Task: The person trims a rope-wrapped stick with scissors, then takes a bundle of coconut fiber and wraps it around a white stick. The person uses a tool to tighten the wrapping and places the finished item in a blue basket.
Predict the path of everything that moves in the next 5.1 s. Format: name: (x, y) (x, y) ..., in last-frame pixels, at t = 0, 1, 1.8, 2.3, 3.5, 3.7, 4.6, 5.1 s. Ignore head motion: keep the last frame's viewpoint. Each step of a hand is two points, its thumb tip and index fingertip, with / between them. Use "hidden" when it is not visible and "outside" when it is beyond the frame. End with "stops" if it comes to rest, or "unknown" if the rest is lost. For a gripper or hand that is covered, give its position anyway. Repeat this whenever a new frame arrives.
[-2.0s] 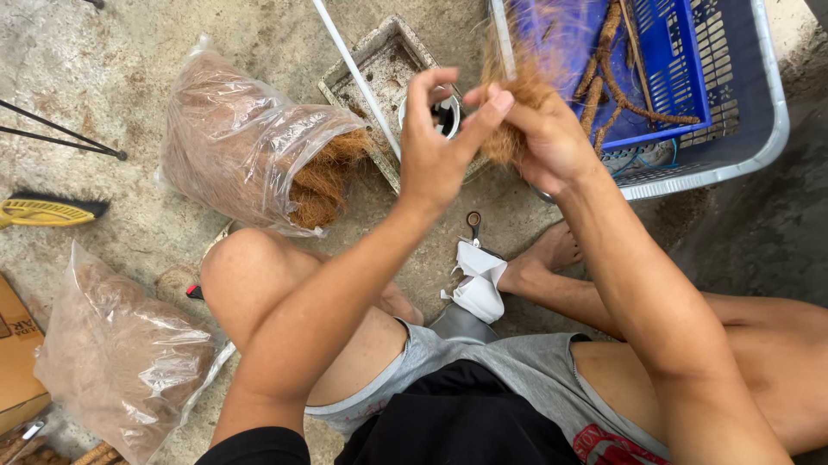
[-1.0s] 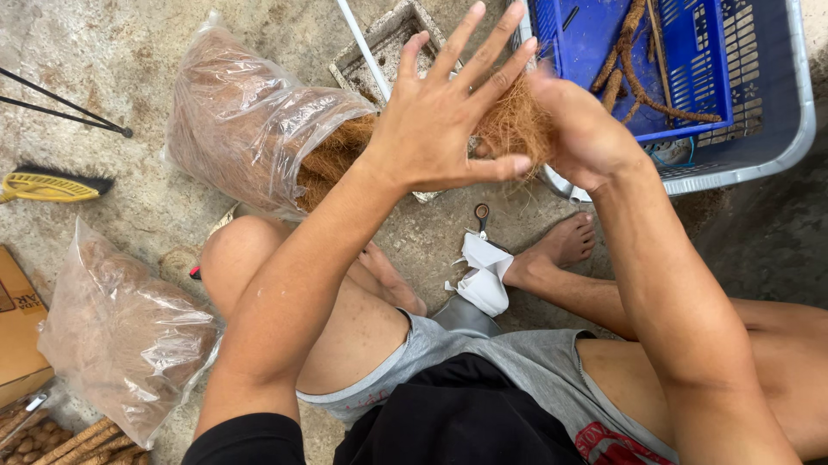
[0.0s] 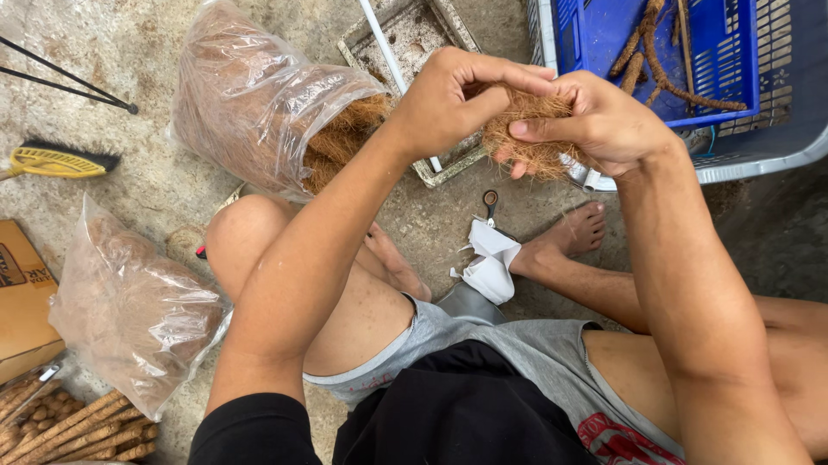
bundle of coconut fiber: (530, 129) (534, 103) (544, 56) (529, 89) (521, 128) (535, 120) (540, 84) (540, 88)
left hand: (516, 95)/(547, 88) (525, 69)/(541, 72) (504, 59)/(515, 41) (532, 66)/(524, 45) (543, 88)/(572, 64) (524, 74)/(543, 65) (539, 56)/(545, 50) (554, 139)/(533, 31)
right hand: (520, 134)/(505, 127) (537, 112)/(526, 112) (558, 75)/(532, 30) (537, 62)/(510, 56) (516, 119)/(508, 106) (548, 84)/(523, 78) (545, 70)/(524, 56) (545, 67)/(532, 49)

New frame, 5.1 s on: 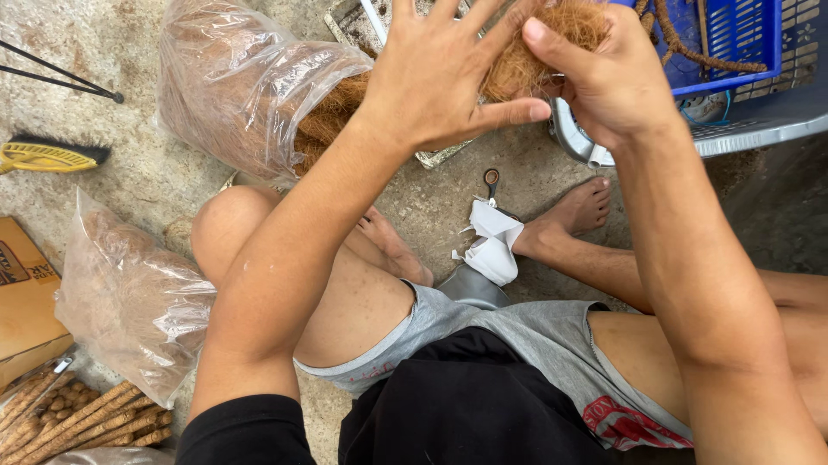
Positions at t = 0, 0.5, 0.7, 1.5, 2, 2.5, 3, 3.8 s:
bundle of coconut fiber: (537, 52) (525, 73) (535, 72) (551, 27) (539, 36) (546, 33) (531, 29) (322, 29)
long white stick: (378, 26) (378, 26) (378, 26) (378, 26) (378, 26) (378, 26) (378, 26) (407, 95)
left hand: (553, 109)/outside (552, 21)/(549, 13) (518, 44)/outside (533, 17)/(544, 8) (520, 7)/outside (547, 23)/outside (513, 9)/outside (282, 14)/(312, 14)
right hand: (542, 28)/(527, 8) (524, 65)/(511, 61) (530, 42)/(507, 39) outside outside outside outside (430, 127)/(436, 110)

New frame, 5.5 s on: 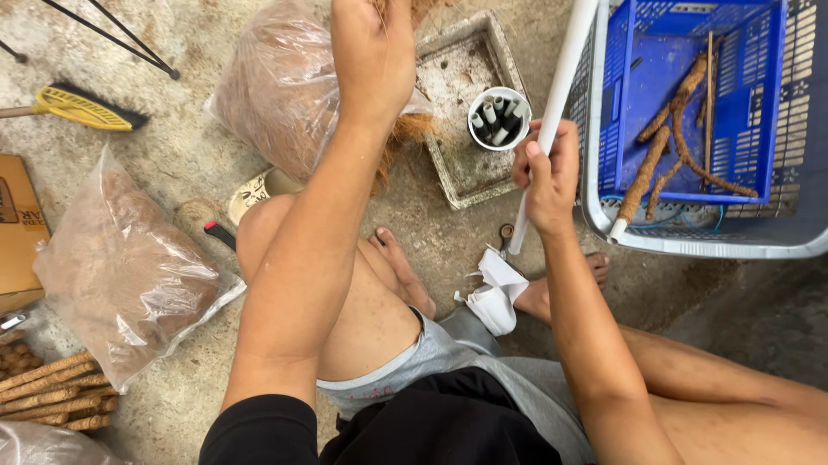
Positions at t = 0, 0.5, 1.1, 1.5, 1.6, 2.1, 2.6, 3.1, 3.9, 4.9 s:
bundle of coconut fiber: (408, 10) (377, 0) (504, 11) (523, 75) (533, 77) (560, 135) (561, 161) (568, 143) (572, 129) (576, 126)
long white stick: (552, 110) (455, 78) (479, 113) (491, 149) (499, 152) hidden hidden hidden hidden hidden
left hand: outside outside/(405, 2) (486, 41)/outside (510, 98)/(531, 60) (513, 106)/(537, 70) (555, 161)/(594, 135) (555, 176)/(585, 111) (567, 136)/(560, 93) (566, 145)/(566, 113) (649, 111)/(604, 144)
right hand: (532, 141)/(535, 129) (478, 158)/(475, 140) (479, 159)/(478, 149) (482, 168)/(482, 165) (486, 171)/(485, 165) (595, 130)/(592, 65) (572, 139)/(577, 110) (577, 132)/(572, 104) (575, 136)/(571, 106) (571, 146)/(563, 140)

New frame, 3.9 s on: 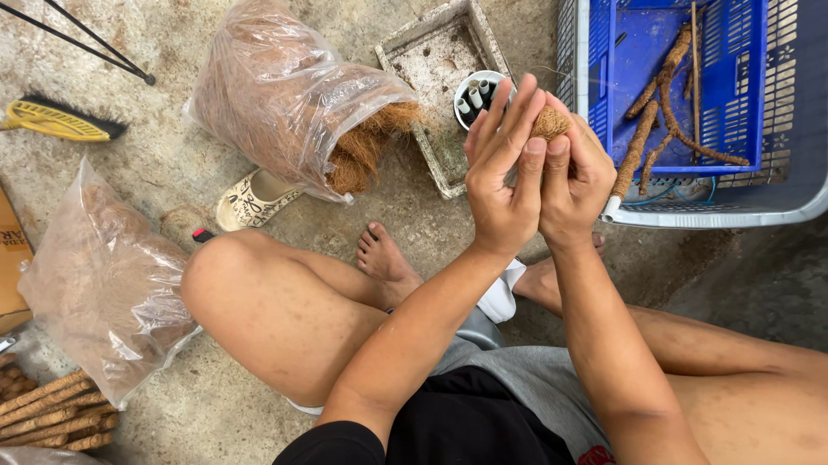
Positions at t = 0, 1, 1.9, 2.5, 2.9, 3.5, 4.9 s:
bundle of coconut fiber: (549, 125) (554, 120) (557, 133) (561, 135) (515, 128) (449, 118) (300, 179)
left hand: (543, 143)/(540, 108) (628, 103)/(583, 140) (607, 116)/(584, 123) (602, 136)/(607, 131) unknown
right hand: (552, 133)/(547, 100) (551, 140)/(542, 134) (580, 117)/(592, 92) (576, 145)/(589, 129) unknown

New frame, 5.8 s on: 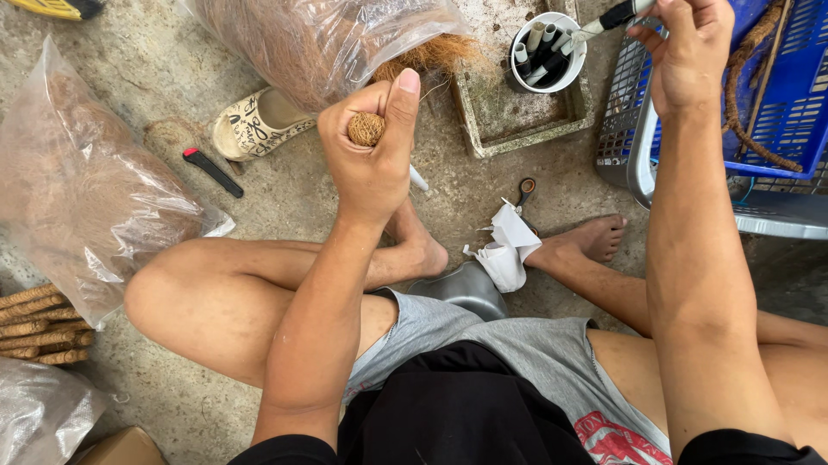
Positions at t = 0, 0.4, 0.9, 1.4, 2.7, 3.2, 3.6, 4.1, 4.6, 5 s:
bundle of coconut fiber: (366, 129) (371, 128) (385, 131) (393, 126) (696, 108) (685, 173) (681, 171) (703, 192) (716, 165) (729, 204)
long white stick: (417, 177) (419, 180) hidden hidden (534, 146) (547, 161) (542, 157) (562, 182) (582, 208) (599, 229)
black thread spool on a pale tube: (618, 15) (606, 27) (545, 87) (501, 99) stops
black thread spool on a pale tube: hidden hidden hidden (568, 28) (777, 60) outside outside outside (785, 268) (635, 199)
left hand: (408, 80)/(396, 144) (414, 79)/(396, 144) (430, 83)/(407, 144) (439, 77)/(415, 142) (788, 89)/(735, 112) (759, 162)/(694, 177) (750, 178)/(682, 194) (768, 223)/(696, 233) (789, 169)/(721, 194) outside/(780, 265)
right hand: outside (627, 6)/outside (557, 41)/(565, 29) (570, 20)/(586, 17) (799, 94)/(753, 101) outside outside outside (752, 272)/(752, 243) (643, 221)/(661, 194)

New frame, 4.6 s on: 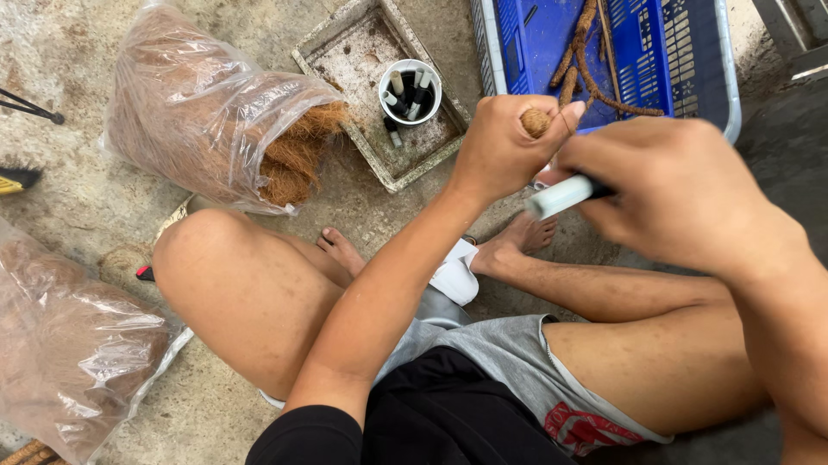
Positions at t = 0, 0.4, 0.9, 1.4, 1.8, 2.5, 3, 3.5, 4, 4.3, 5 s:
bundle of coconut fiber: (536, 123) (560, 149) (590, 183) (552, 150) (537, 141) (528, 158) (502, 127) (586, 137) (605, 190) (558, 152) (502, 102)
long white stick: (449, 194) (468, 206) (467, 204) (442, 204) hidden hidden hidden (460, 195) (472, 207) (444, 205) hidden
black thread spool on a pale tube: (593, 185) (478, 172) (594, 43) (643, 70) (630, 85) (619, 95) (642, 118) (522, 245) (575, 85) (618, 72) (619, 130)
left hand: (582, 107)/(553, 144) (657, 162)/(615, 184) (632, 167)/(588, 193) (592, 133)/(560, 162) (584, 131)/(548, 164) (570, 151)/(539, 177) (544, 120)/(507, 150) (628, 116)/(572, 157) (643, 175)/(593, 208) (595, 132)/(562, 162) (543, 85)/(516, 137)
right hand: (575, 197)/(561, 174) (491, 187)/(496, 161) (544, 78)/(563, 69) (600, 104)/(613, 115) (587, 117)/(591, 117) (572, 127)/(578, 132) (586, 126)/(614, 145) (539, 232)/(570, 222) (534, 125)/(553, 104) (574, 79)/(574, 99) (561, 133)/(578, 146)

